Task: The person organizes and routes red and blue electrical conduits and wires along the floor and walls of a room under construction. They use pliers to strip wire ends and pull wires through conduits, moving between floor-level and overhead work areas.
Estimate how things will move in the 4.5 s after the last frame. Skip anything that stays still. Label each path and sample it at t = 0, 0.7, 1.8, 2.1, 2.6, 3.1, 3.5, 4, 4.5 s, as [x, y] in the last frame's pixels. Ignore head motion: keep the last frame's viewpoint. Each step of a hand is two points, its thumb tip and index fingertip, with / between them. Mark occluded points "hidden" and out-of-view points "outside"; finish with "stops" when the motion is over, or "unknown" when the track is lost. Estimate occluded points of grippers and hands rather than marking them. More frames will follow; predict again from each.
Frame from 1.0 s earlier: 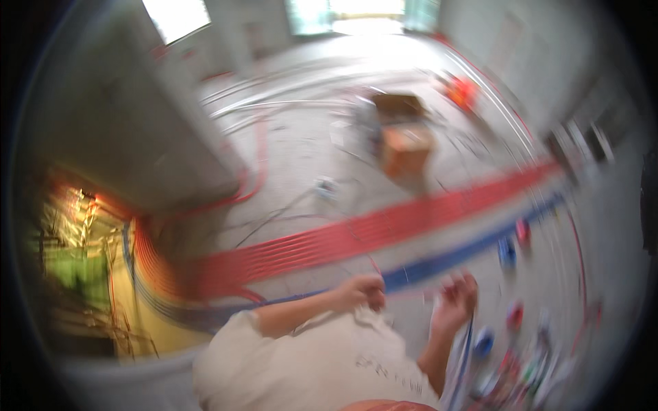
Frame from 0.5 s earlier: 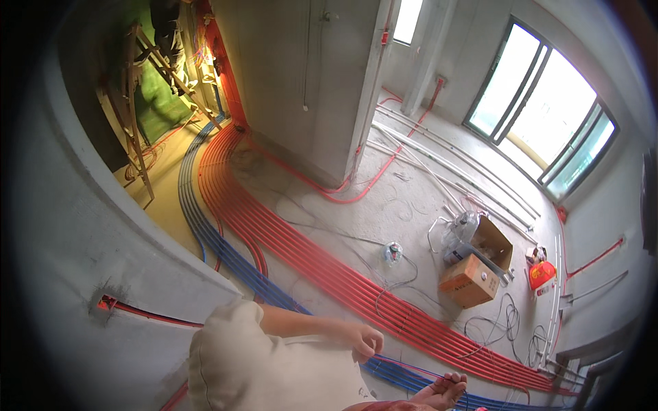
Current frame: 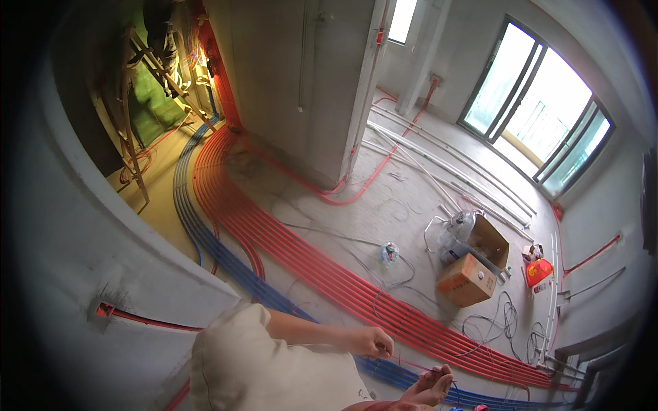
red and blue wire pair: [413, 365] [413, 363] [374, 363] [369, 375] [392, 389] [405, 396] outside outside outside
left hand: [386, 357]/[385, 357] [387, 353]/[388, 352] [366, 357]/[367, 358] [387, 380]/[388, 381] outside outside [410, 356]/[413, 356] [408, 236]/[409, 236] [511, 347]/[509, 346]
right hand: [455, 375]/[448, 367] [453, 372]/[446, 365] [435, 381]/[432, 377] [432, 409]/[430, 403] outside outside unknown

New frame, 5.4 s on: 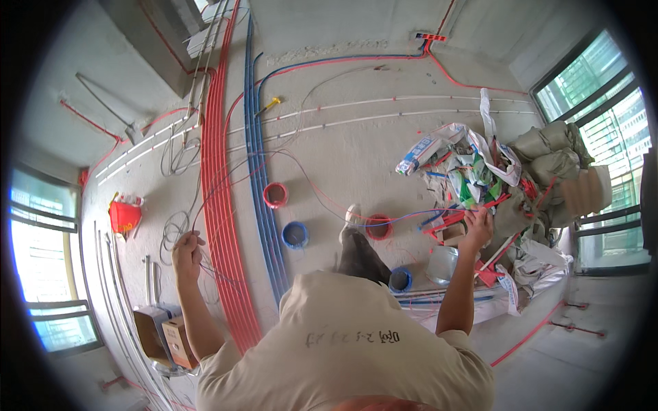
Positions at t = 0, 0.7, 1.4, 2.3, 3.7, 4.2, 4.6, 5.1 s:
red and blue wire pair: [321, 197] [363, 79] [407, 17] [324, 93] [324, 93] hidden hidden hidden
left hand: [192, 236]/[196, 232] [269, 108]/[272, 107] [351, 19]/[345, 17] [439, 158]/[440, 165] [429, 189]/[431, 190] [392, 222]/[394, 222] [402, 291]/[404, 288] [367, 327]/[369, 324]
right hand: [483, 209]/[479, 206] [457, 77]/[451, 79] [486, 43]/[483, 45] [420, 39]/[419, 39] [372, 110]/[367, 111] [334, 141]/[330, 144] [298, 212]/[294, 211] [270, 292]/[269, 287]

